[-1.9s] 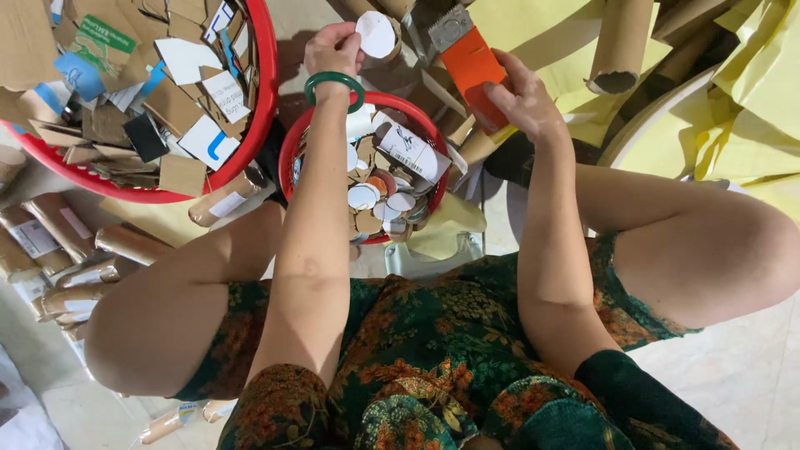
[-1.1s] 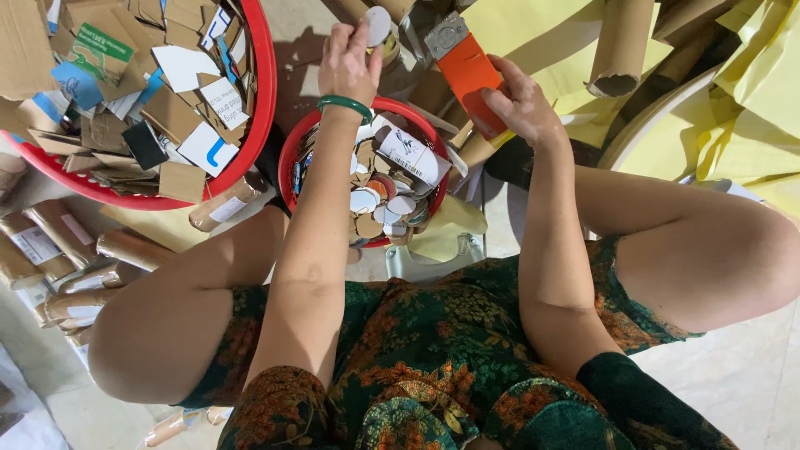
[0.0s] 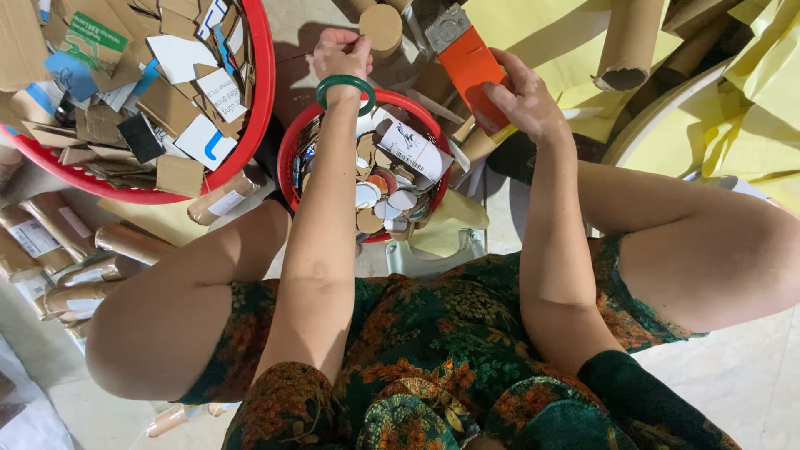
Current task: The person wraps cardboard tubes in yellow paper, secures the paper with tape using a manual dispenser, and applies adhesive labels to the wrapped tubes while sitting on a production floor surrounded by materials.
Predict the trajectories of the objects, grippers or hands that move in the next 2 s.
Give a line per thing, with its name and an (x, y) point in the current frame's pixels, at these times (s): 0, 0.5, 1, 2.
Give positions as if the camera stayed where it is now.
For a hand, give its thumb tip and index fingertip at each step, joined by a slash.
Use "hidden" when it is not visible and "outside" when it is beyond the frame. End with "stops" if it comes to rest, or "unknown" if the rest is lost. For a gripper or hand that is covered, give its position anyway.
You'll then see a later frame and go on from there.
orange tape dispenser: (471, 69) (449, 67) (477, 87) (458, 58)
round cardboard end cap: (380, 26) (384, 30) (389, 34) (382, 5)
taped cardboard tube: (384, 45) (384, 45) (384, 45) (380, 16)
left hand: (366, 34)/(355, 38) (385, 14)/(394, 11) outside/(343, 7) (393, 9)/outside
right hand: (489, 89)/(492, 53) (465, 100)/(463, 46) (474, 99)/(492, 56) (464, 73)/(473, 35)

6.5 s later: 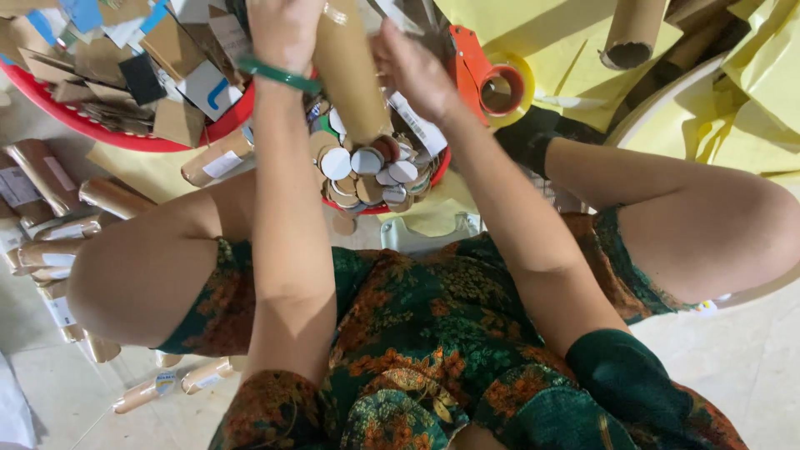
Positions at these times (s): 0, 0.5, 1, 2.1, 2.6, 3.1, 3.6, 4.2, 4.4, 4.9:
taped cardboard tube: hidden (327, 132) (408, 124) (408, 124) (408, 124) (408, 124) (408, 124) (385, 36) (392, 44) (399, 44)
white shipping label: (419, 125) (427, 112) (415, 43) (416, 16) (457, 14) (475, 21) outside (502, 11) (453, 57) (440, 50)
right hand: (365, 98)/(363, 63) (378, 110)/(371, 99) (420, 58)/(426, 24) (440, 49)/(438, 51) (436, 47)/(445, 43) (525, 18)/(532, 19) (439, 50)/(440, 3) (558, 6)/outside (495, 31)/outside (468, 34)/outside

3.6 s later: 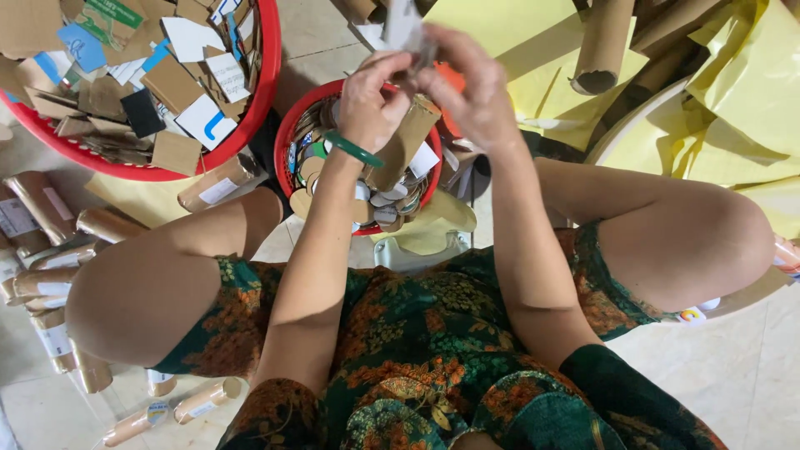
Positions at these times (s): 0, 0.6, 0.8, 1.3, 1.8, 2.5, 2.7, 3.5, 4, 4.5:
taped cardboard tube: (404, 143) (384, 64) (391, 71) (397, 70) (430, 64) (406, 63) (430, 52) (467, 113) (448, 74) (387, 43)
white shipping label: (402, 25) (487, 40) (444, 82) (431, 76) (427, 74) hidden hidden hidden hidden hidden
left hand: (407, 90)/(407, 65) (371, 69)/(392, 44) (357, 54)/(393, 34) (399, 73)/(407, 40) (391, 55)/(421, 56) (392, 62)/(406, 42) (405, 59)/(424, 60) (474, 163)/(473, 121) (437, 113)/(425, 49) (429, 78)/(433, 67)
right hand: (431, 76)/(430, 35) (536, 35)/(548, 0) (481, 57)/(488, 24) (457, 61)/(466, 31) (429, 75)/(454, 12) (406, 92)/(446, 14) (423, 76)/(466, 11) (508, 55)/(521, 6) (528, 21)/(505, 29) (448, 65)/(445, 59)

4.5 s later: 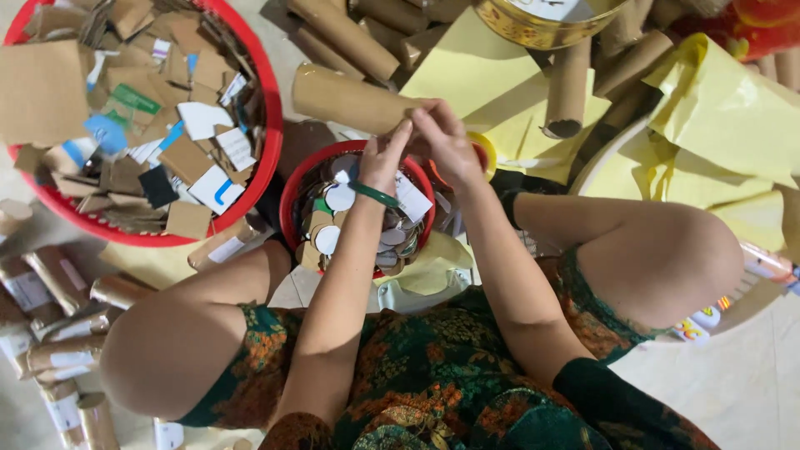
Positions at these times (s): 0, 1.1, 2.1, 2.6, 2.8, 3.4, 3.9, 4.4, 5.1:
taped cardboard tube: (360, 103) (126, 295) hidden hidden hidden hidden hidden hidden hidden
white shipping label: (411, 196) (391, 181) (382, 125) (393, 127) (393, 116) (409, 133) hidden hidden hidden
folded white printed paper packet: hidden hidden (386, 149) (387, 140) (382, 126) (324, 113) (364, 120) (359, 105) (404, 105)
yellow paper sheet: (478, 72) (478, 72) (478, 72) (478, 72) (478, 72) (478, 72) (478, 72) (421, 55) (401, 83)
left hand: (405, 125)/(409, 114) (349, 124)/(332, 106) (390, 133)/(385, 134) (402, 136)/(402, 118) (410, 133)/(386, 99) (353, 134)/(320, 106) (375, 125)/(368, 111) (357, 109)/(360, 94) (399, 115)/(392, 88)
right hand: (419, 113)/(417, 108) (397, 205)/(411, 176) (398, 149)/(402, 141) outside (445, 70)/(448, 62) (412, 125)/(422, 120) (499, 69)/(529, 45) (482, 61)/(493, 65) (446, 89)/(421, 84)

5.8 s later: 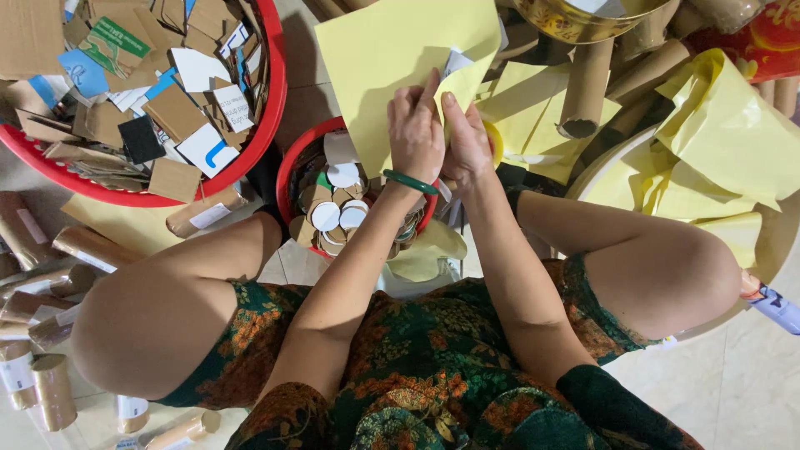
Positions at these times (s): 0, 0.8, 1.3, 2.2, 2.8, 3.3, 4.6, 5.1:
folded white printed paper packet: (455, 67) (432, 81) hidden hidden hidden hidden hidden hidden
yellow paper sheet: (402, 72) (408, 95) (407, 85) (480, 165) (418, 114) (411, 122) (387, 103) (392, 98)
left hand: (433, 112)/(430, 69) (387, 84)/(383, 63) (395, 104)/(413, 87) (462, 197)/(475, 162) (418, 119)/(421, 97) (398, 93)/(395, 86) (390, 112)/(391, 91) (395, 113)/(396, 92)
right hand: (451, 97)/(441, 82) (433, 108)/(428, 88) (422, 102)/(427, 73) (519, 98)/(516, 98) (425, 113)/(431, 112) (426, 106)/(421, 104) (412, 129)/(385, 125) (414, 130)/(392, 119)

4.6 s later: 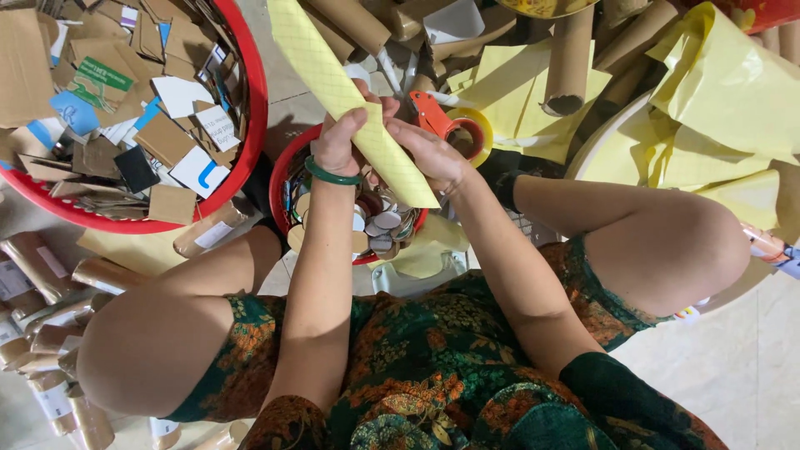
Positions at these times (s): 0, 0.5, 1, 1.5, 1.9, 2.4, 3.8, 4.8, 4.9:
yellow paper sheet: (350, 106) (354, 100) (361, 96) (337, 79) (328, 72) (359, 126) (269, 107) (225, 64) (226, 66)
open cardboard tube: hidden hidden hidden hidden hidden hidden hidden (374, 92) (382, 113)
left hand: (367, 112)/(366, 90) (371, 112)/(370, 90) (387, 104)/(385, 87) (382, 85)/(368, 75) (377, 82)/(359, 68) (310, 78)/(323, 84) (313, 89)/(307, 89) (236, 42)/(243, 31) (236, 41)/(246, 33)
right hand: (390, 126)/(365, 125) (393, 127)/(372, 118) (386, 137)/(378, 107) (376, 148)/(387, 100) (382, 148)/(395, 101) (398, 173)/(384, 93) (403, 63)/(406, 48) (406, 146)/(402, 104) (416, 149)/(410, 107)

